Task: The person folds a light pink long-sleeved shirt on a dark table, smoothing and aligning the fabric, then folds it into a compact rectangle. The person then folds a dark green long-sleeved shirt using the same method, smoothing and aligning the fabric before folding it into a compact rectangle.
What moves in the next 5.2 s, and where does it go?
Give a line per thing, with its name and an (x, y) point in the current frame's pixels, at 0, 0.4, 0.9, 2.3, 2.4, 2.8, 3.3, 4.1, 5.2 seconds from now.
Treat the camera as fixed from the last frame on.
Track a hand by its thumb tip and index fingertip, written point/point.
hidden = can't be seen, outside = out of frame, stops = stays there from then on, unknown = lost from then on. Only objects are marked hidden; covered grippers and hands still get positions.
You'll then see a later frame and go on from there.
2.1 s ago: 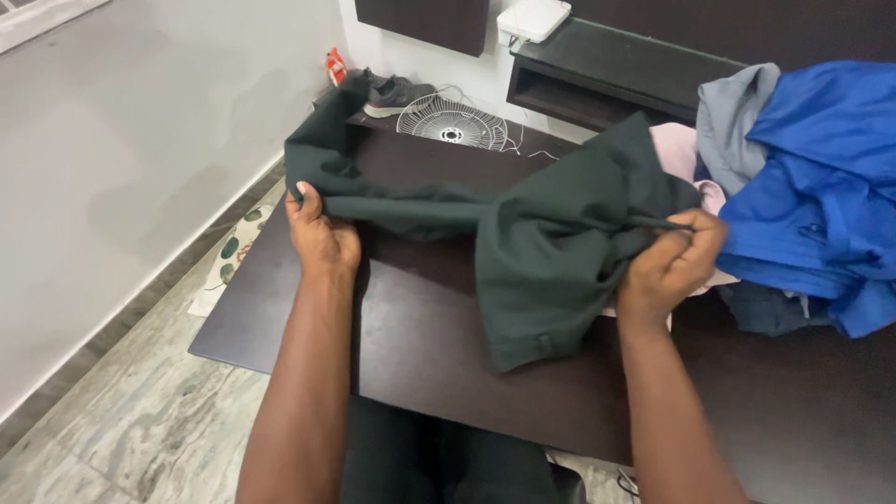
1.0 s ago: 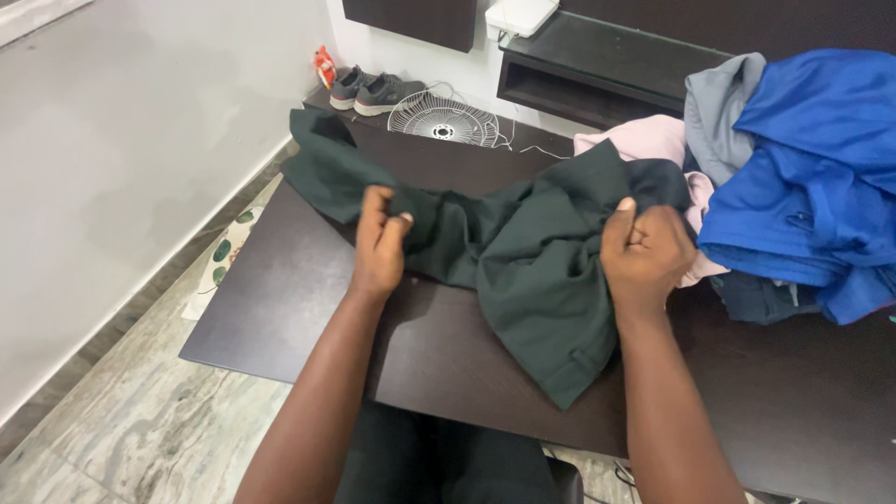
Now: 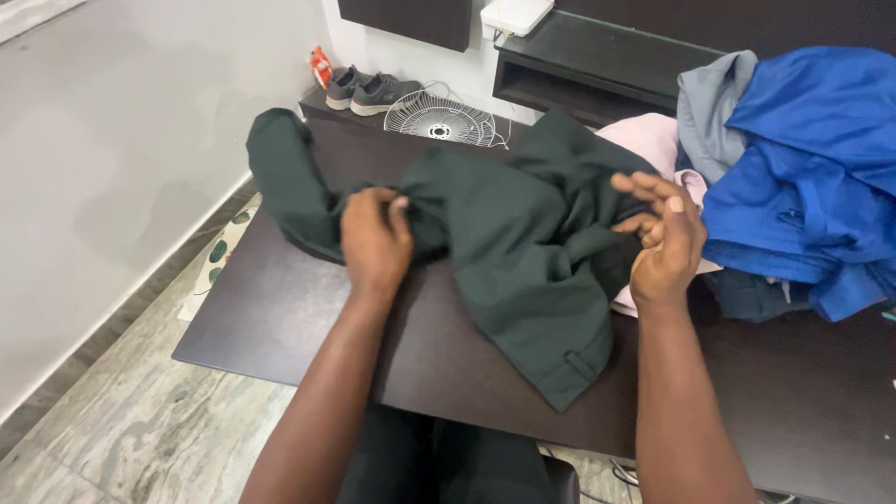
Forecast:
dark green trousers: (483, 231) (483, 236) (486, 242) (465, 244) (471, 244) (433, 228) stops
left hand: (402, 200)/(392, 196) (455, 236)/(442, 193) (490, 290)/(464, 285) (475, 230)/(465, 202) (474, 229)/(474, 218) (505, 259)/(507, 235) (482, 239)/(478, 216) (528, 257)/(534, 246) (505, 257)/(510, 250)
right hand: (679, 201)/(641, 182) (609, 218)/(581, 233) (590, 212)/(586, 186) (563, 219)/(562, 206) (567, 214)/(567, 203) (569, 218)/(564, 206) (543, 264)/(549, 245) (560, 245)/(552, 234) (541, 260)/(540, 242)

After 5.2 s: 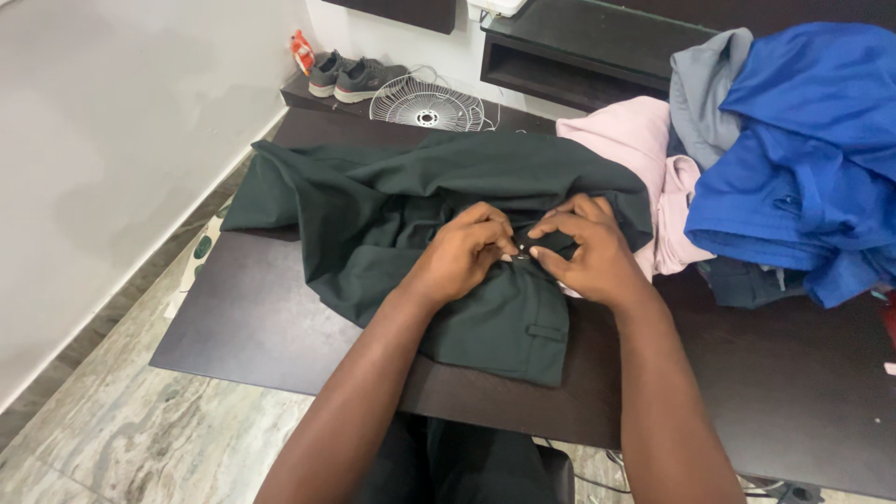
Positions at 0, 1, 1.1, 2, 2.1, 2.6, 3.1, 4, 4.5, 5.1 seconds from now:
left hand: (502, 253)/(506, 246) (485, 233)/(497, 221) (480, 222)/(490, 214) (512, 236)/(492, 232) (516, 245)/(495, 243) (502, 236)/(494, 221) (504, 236)/(505, 223) (514, 241)/(510, 229) (524, 259)/(518, 236) (548, 315)/(502, 313)
right hand: (539, 255)/(537, 236) (548, 236)/(565, 237) (549, 233)/(576, 247) (552, 214)/(562, 212) (545, 221)/(556, 212) (527, 232)/(536, 225) (526, 238)/(531, 231) (549, 218)/(577, 210) (565, 204)/(574, 191) (606, 198)/(621, 192)

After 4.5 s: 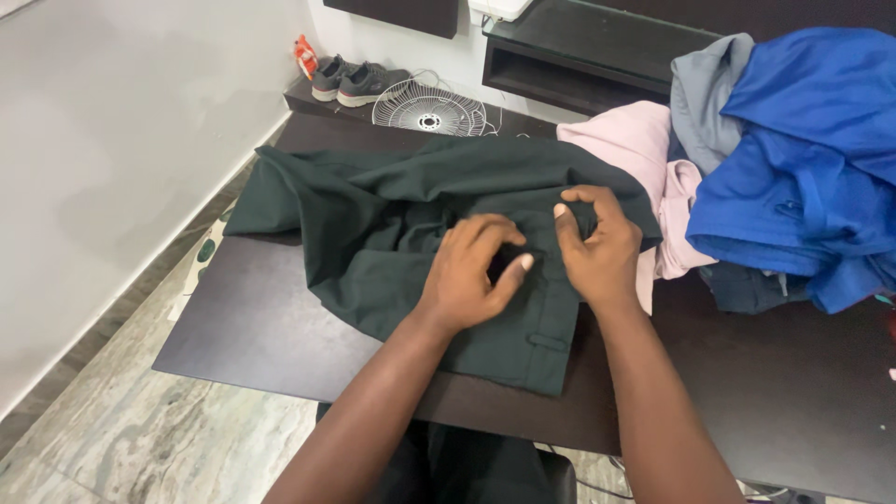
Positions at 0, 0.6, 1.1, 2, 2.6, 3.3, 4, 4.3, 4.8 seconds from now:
dark green trousers: (423, 228) (437, 237) (436, 234) (436, 234) (438, 240) (454, 246) (433, 240) stops
left hand: (524, 263)/(518, 240) (547, 319)/(502, 317) (529, 310)/(484, 308) (542, 294)/(523, 277) (545, 313)/(537, 274) (409, 167)/(487, 178) (377, 179)/(420, 168) (365, 182)/(399, 164) (368, 186)/(394, 157)
right hand: (564, 208)/(573, 195) (605, 203)/(620, 196) (604, 209)/(632, 193) (629, 208)/(651, 165) (628, 213)/(651, 156) (580, 344)/(545, 305) (527, 266)/(533, 254) (516, 271)/(545, 228) (520, 293)/(535, 275)

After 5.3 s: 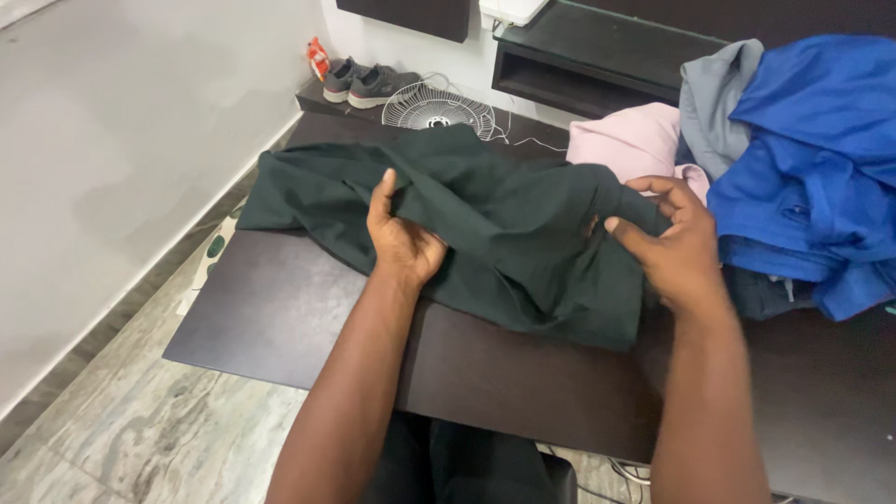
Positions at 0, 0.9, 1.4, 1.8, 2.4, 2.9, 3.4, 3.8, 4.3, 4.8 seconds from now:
dark green trousers: (455, 224) (469, 236) (460, 233) (465, 235) (465, 235) (473, 234) (470, 232) (482, 242) (528, 244) (568, 238)
left hand: (388, 175)/(420, 171) (381, 171)/(411, 162) (390, 178)/(358, 189) (388, 194)/(351, 199) (382, 206)/(383, 157) (360, 198)/(367, 193) (404, 253)/(401, 220) (397, 239)/(409, 232) (428, 275)/(433, 237) (529, 309)/(527, 277)
right hand: (611, 223)/(628, 191) (638, 233)/(672, 194) (641, 234)/(659, 204) (644, 235)/(665, 205) (650, 234)/(675, 204) (652, 234)/(684, 204) (644, 229)/(685, 196) (637, 276)/(662, 215) (770, 209)/(798, 154) (788, 158)/(859, 92)

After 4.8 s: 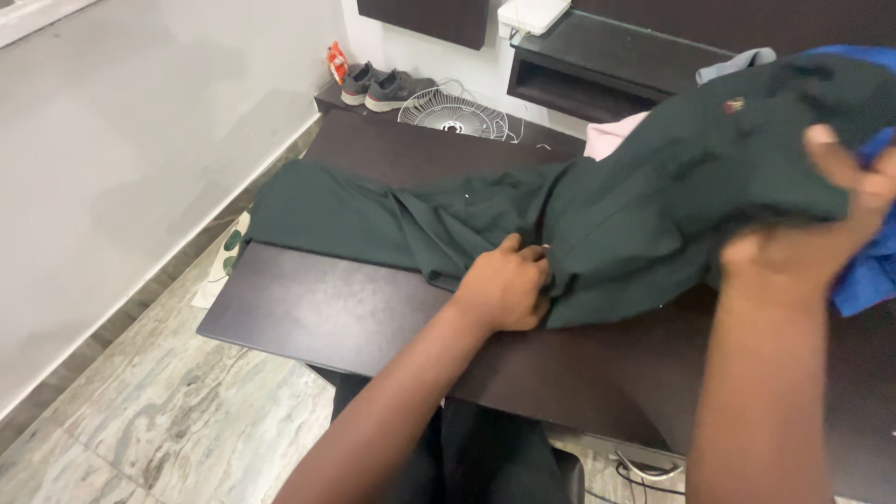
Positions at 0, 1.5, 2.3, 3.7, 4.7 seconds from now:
dark green trousers: (581, 231) (525, 243) (532, 245) (529, 242) (551, 228)
left hand: (540, 301)/(539, 271) (475, 240)/(454, 192) (512, 200)/(503, 180) (436, 191)/(455, 168) (514, 147)/(494, 136)
right hand: (795, 153)/(863, 93) (620, 226)/(677, 178) (641, 217)/(682, 187) (629, 219)/(670, 184) (654, 217)/(690, 188)

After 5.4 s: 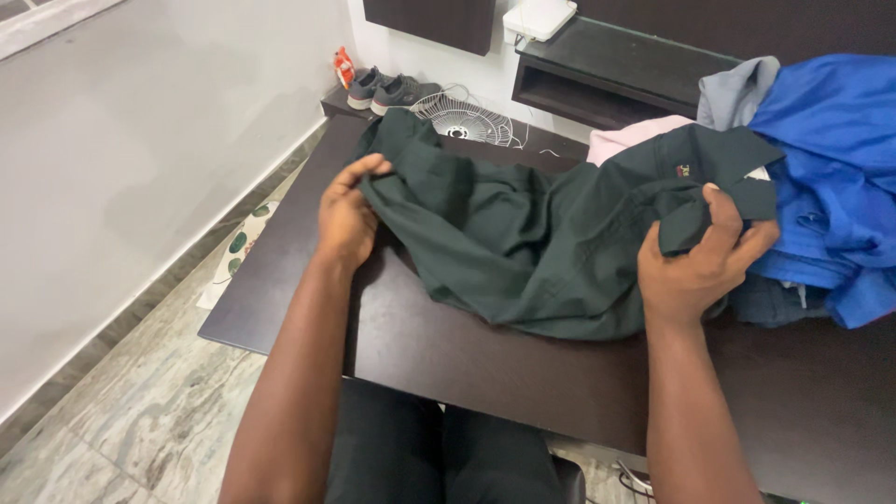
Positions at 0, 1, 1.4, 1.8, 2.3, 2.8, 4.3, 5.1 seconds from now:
dark green trousers: (539, 238) (485, 230) (546, 246) (541, 247) (533, 245) (459, 238) (440, 233) (444, 237)
left hand: (371, 184)/(374, 161) (394, 98)/(416, 75) (539, 235)/(543, 189) (487, 177)/(472, 143) (504, 236)/(477, 177) (373, 180)/(377, 170) (404, 201)/(409, 158) (439, 174)/(444, 150)
right hand: (672, 224)/(705, 195) (619, 237)/(630, 196) (684, 233)/(676, 205) (797, 223)/(695, 248) (668, 219)/(679, 179) (595, 277)/(592, 213) (578, 281)/(554, 264) (490, 274)/(490, 251)

